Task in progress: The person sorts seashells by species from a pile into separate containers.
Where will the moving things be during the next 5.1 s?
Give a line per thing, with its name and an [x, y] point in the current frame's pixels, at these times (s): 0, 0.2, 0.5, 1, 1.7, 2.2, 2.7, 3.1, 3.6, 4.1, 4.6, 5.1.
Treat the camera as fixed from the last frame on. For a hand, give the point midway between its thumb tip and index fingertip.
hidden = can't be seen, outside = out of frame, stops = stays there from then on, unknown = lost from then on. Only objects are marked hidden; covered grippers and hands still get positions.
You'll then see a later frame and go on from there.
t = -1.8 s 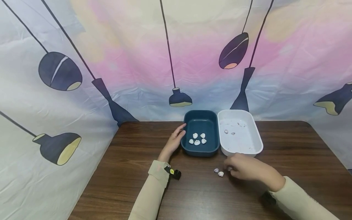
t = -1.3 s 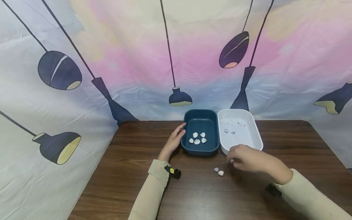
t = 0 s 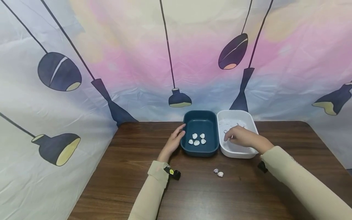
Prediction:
right hand: [224, 141] [222, 140] [221, 140] [219, 138] [224, 141] [223, 147] [219, 156] [213, 168] [208, 174] [209, 175] [209, 175] [211, 173]

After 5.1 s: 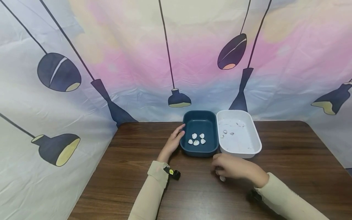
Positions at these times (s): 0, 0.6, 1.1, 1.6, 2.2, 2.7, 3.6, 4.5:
gray-purple seashell: [218, 168] [227, 161] [230, 148] [232, 139] [230, 139] [229, 138] hidden [229, 138]
right hand: [211, 173] [218, 166] [222, 153] [225, 143] [224, 142] [225, 140] [218, 155] [216, 182]

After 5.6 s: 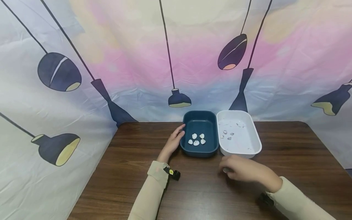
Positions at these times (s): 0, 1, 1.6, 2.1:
pinkish-white seashell: [225, 170] [235, 143] [238, 139] [237, 140]
right hand: [220, 174] [228, 146] [231, 143] [232, 144]

